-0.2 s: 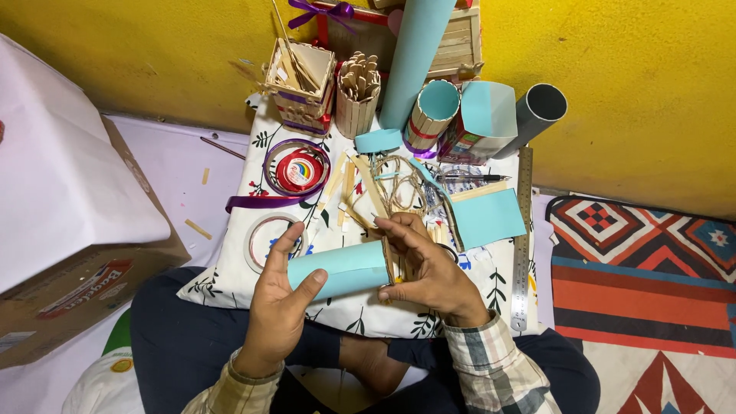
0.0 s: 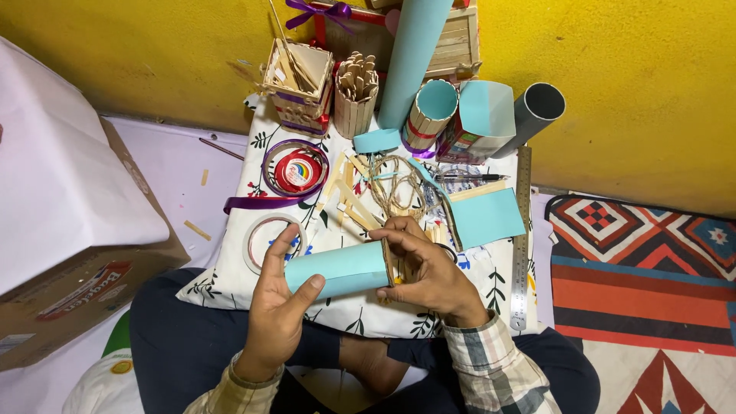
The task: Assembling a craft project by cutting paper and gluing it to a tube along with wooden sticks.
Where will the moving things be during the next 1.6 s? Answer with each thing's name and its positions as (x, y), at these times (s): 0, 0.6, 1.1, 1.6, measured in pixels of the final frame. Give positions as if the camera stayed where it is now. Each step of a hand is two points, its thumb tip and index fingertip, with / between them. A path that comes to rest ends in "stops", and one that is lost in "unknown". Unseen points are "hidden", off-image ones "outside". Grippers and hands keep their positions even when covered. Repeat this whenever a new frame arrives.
short light-blue paper-covered tube with cardboard base: (339, 271) (332, 300) (341, 290) (347, 295)
left hand: (319, 284)/(297, 227) (334, 336)/(333, 260) (351, 317)/(342, 253) (377, 326)/(355, 257)
right hand: (380, 300)/(368, 240) (383, 325)/(349, 262) (373, 330)/(358, 249) (371, 324)/(352, 262)

